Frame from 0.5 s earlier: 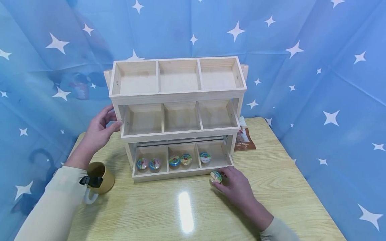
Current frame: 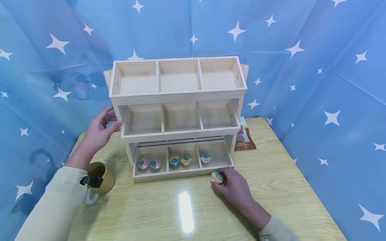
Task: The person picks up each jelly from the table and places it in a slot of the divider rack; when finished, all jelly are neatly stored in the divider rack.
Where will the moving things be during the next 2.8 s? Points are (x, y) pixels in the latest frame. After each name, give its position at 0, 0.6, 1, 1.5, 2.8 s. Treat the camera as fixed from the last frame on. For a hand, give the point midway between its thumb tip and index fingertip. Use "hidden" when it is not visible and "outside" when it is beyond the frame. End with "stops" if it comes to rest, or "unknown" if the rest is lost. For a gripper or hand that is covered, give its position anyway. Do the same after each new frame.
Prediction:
jelly cup with blue and yellow lid: (217, 177) (221, 173) (221, 161) (218, 156) (217, 157)
right hand: (220, 179) (225, 176) (225, 165) (222, 158) (219, 158)

